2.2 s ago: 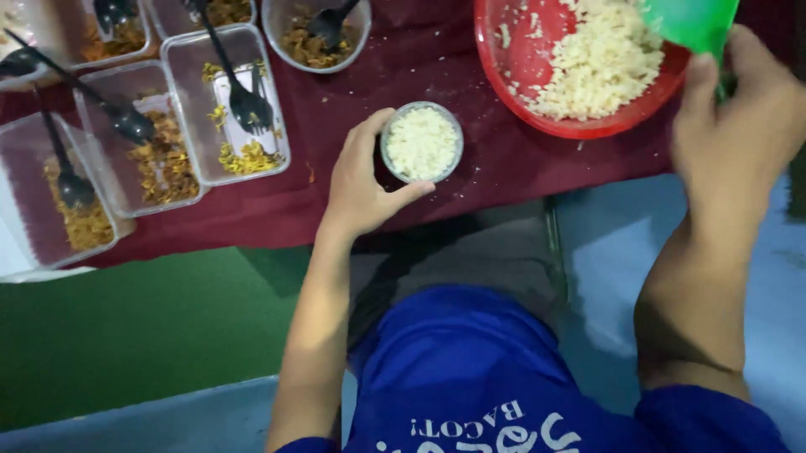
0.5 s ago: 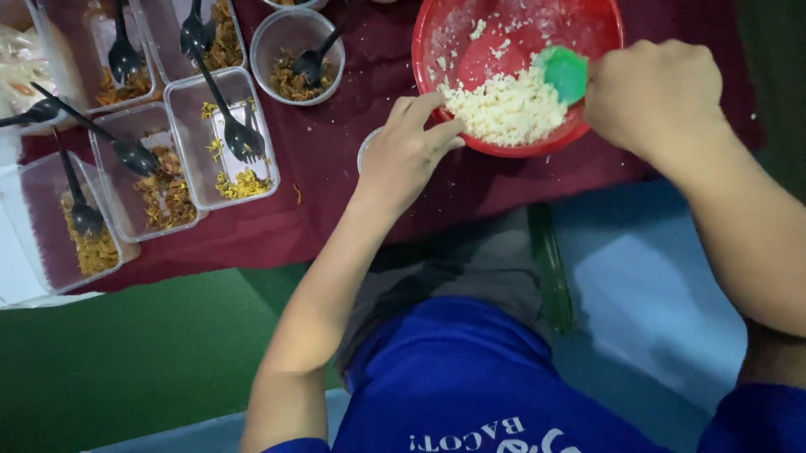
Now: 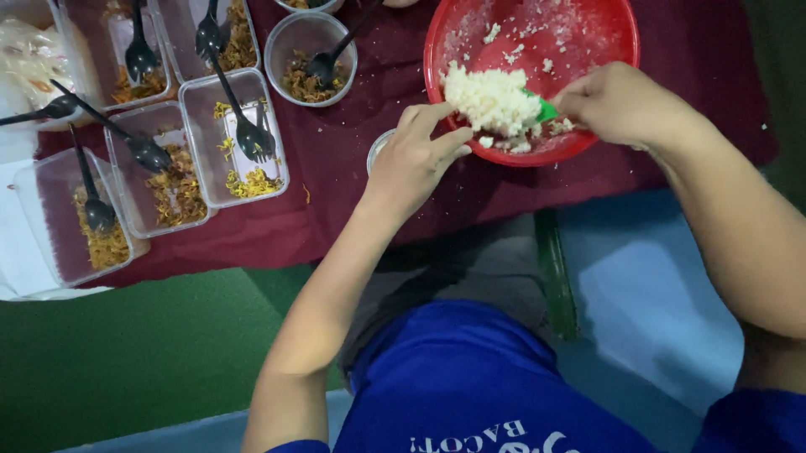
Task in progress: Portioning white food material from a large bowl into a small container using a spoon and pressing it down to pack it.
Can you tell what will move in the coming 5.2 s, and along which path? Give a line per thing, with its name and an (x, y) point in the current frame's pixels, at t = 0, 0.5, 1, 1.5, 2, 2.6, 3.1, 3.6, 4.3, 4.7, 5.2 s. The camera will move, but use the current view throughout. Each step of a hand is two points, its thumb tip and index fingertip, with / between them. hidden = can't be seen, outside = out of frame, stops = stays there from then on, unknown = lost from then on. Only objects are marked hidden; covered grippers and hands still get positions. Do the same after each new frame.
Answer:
green plastic rice scoop: (539, 109) (521, 67) (537, 88) (495, 135) (501, 130) (506, 114) (411, 153) (428, 156) (425, 172) (425, 162) (433, 139)
small clear cup of rice: (384, 154) (384, 154) (384, 154) (384, 154) (384, 154) (384, 154) (379, 197) (387, 201) (389, 189) (384, 182) (392, 169)
left hand: (464, 148)/(467, 129) (462, 150)/(463, 125) (433, 179)/(403, 129) (488, 197)/(477, 155) (469, 164)/(480, 159) (395, 185)/(362, 154) (410, 194)/(366, 155) (399, 196)/(380, 169) (363, 185)/(367, 172) (388, 193)/(376, 166) (372, 183)/(368, 183)
right hand: (564, 99)/(575, 121) (561, 101)/(544, 77) (570, 118)/(563, 91) (533, 154)/(522, 129) (536, 149)/(529, 125) (538, 137)/(531, 116) (454, 174)/(442, 164) (469, 175)/(459, 163) (470, 184)/(456, 170) (466, 185)/(453, 169) (469, 171)/(468, 148)

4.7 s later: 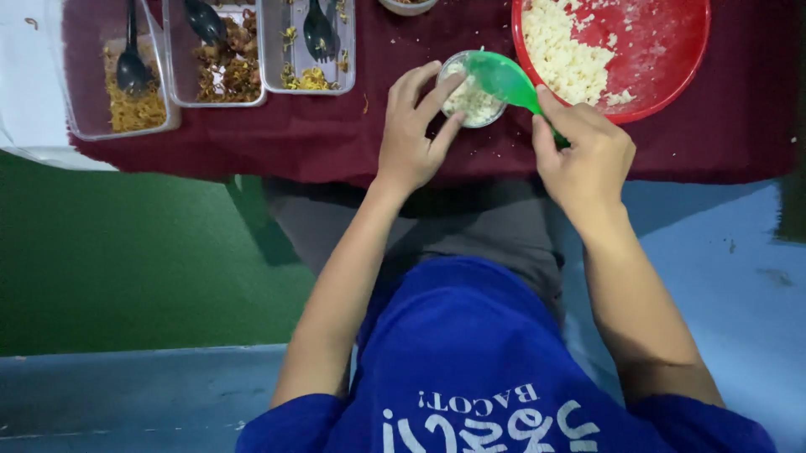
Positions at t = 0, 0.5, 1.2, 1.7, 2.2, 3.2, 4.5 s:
green plastic rice scoop: (511, 84) (523, 63) (536, 65) (526, 95) (534, 104) (520, 81) (518, 58)
black plastic spork: hidden hidden hidden outside outside (424, 95) (432, 105)
left hand: (462, 112)/(461, 78) (452, 95)/(448, 94) (488, 115)/(461, 64) outside outside (398, 78)/(445, 50) (451, 101)/(454, 87)
right hand: (544, 117)/(540, 95) (551, 103)/(557, 78) (568, 94)/(567, 75) (567, 120)/(546, 114) (566, 137)/(549, 126) (542, 104)/(545, 81) (539, 88)/(550, 67)

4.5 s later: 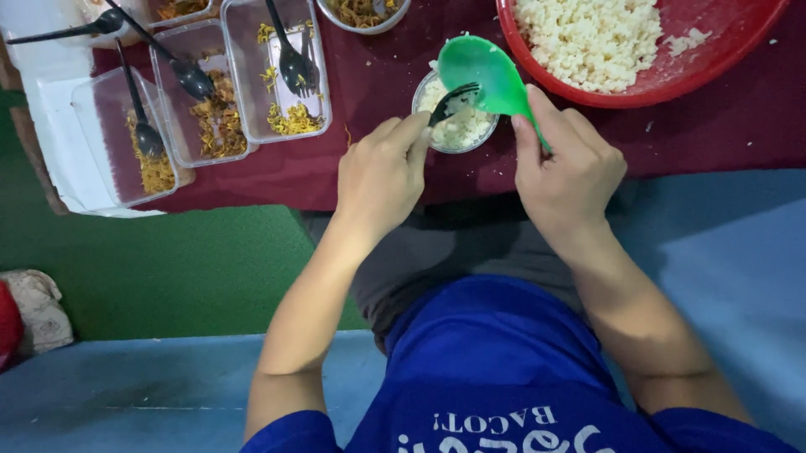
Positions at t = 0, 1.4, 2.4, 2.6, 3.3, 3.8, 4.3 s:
green plastic rice scoop: (494, 83) (490, 123) (485, 112) (490, 101) stops
black plastic spork: (440, 111) (387, 123) (436, 107) (444, 107) (453, 108) (425, 91) (434, 100)
left hand: (424, 139)/(428, 120) (382, 153)/(384, 127) (423, 142)/(433, 114) (428, 145)/(440, 116) (434, 146)/(447, 118) (420, 130)/(423, 98) (424, 140)/(433, 111)
right hand: (524, 114)/(533, 89) (542, 137)/(519, 139) (520, 127)/(505, 157) (523, 121)/(502, 143) (526, 116)/(517, 149) (523, 128)/(496, 149) (523, 123)/(492, 145)

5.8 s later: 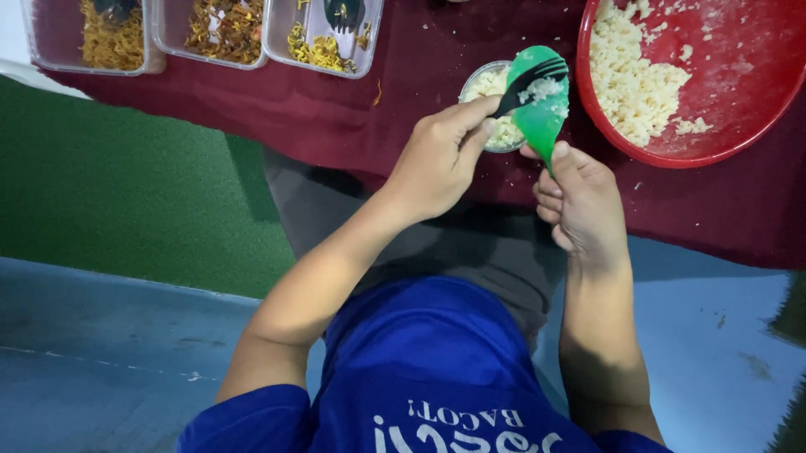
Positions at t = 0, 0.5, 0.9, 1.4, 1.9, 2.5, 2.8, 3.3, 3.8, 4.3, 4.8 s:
green plastic rice scoop: (539, 108) (538, 97) (532, 134) (521, 145) (524, 144) (535, 156) (529, 158) (522, 148) (527, 143) (554, 129) (516, 139)
black plastic spork: (510, 99) (513, 119) (472, 98) (469, 118) (441, 112) (467, 97) (471, 112) (464, 104) (429, 75) outside outside
left hand: (486, 123)/(508, 100) (481, 147)/(509, 123) (459, 126)/(474, 100) (446, 159)/(467, 121) (431, 139)/(441, 115) (446, 117)/(464, 96) (452, 127)/(468, 110) (455, 126)/(467, 104) (438, 94)/(440, 71) outside (507, 176)/(470, 78)
right hand: (560, 140)/(525, 147) (565, 133)/(543, 140) (574, 164)/(561, 153) (567, 177)/(556, 173) (579, 168)/(558, 171) (567, 180)/(576, 170) (560, 180)/(571, 170) (553, 173)/(560, 168) (578, 168)/(566, 168) (604, 166)/(583, 154) (553, 168)/(549, 151)

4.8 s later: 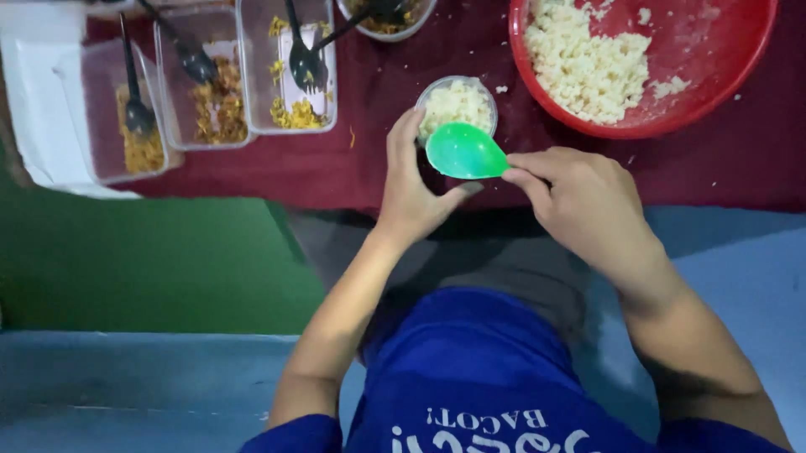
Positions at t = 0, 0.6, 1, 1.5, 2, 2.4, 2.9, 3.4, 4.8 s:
green plastic rice scoop: (472, 154) (479, 126) (490, 123) (473, 134) (472, 125) (473, 135) (488, 132) (486, 151) (509, 105)
small clear cup of rice: (456, 115) (454, 128) (452, 129) (451, 133) (451, 137) (450, 131) (452, 120) (452, 94) (457, 132)
left hand: (479, 187)/(418, 110) (464, 171)/(427, 90) (457, 174)/(427, 99) (452, 180)/(432, 99) (452, 182)/(432, 99) (453, 181)/(432, 90) (467, 168)/(431, 68) (470, 134)/(433, 56) (469, 177)/(426, 88)
right hand: (513, 172)/(507, 157) (523, 146)/(516, 143) (537, 140)/(529, 137) (521, 146)/(513, 145) (516, 140)/(510, 139) (518, 146)/(508, 144) (507, 153)/(509, 141) (512, 157)/(507, 151) (546, 143)/(533, 135)

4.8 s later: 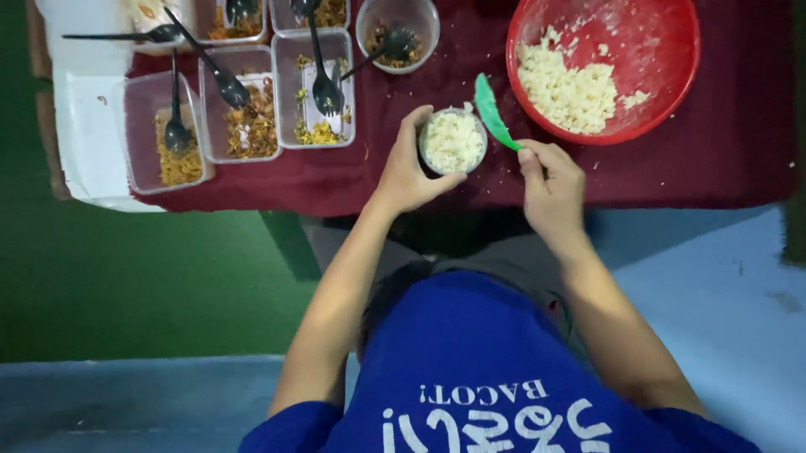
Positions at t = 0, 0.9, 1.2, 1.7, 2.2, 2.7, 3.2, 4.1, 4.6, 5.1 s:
green plastic rice scoop: (494, 118) (471, 143) (476, 136) (471, 148) (471, 147) (469, 156) (469, 142) (475, 144) (469, 151) (468, 135)
left hand: (464, 177)/(427, 107) (462, 181)/(438, 113) (452, 181)/(434, 112) (449, 183)/(440, 118) (460, 183)/(445, 110) (459, 186)/(437, 120) (459, 189)/(440, 123) (452, 187)/(445, 121) (461, 189)/(443, 116) (458, 191)/(442, 127)
right hand: (524, 147)/(514, 142) (502, 151)/(501, 151) (508, 143)/(507, 142) (505, 142)/(501, 147) (503, 156)/(503, 156) (497, 163)/(519, 173) (494, 154)/(512, 157) (510, 150)/(511, 149) (497, 159)/(509, 160) (498, 146)/(504, 143)

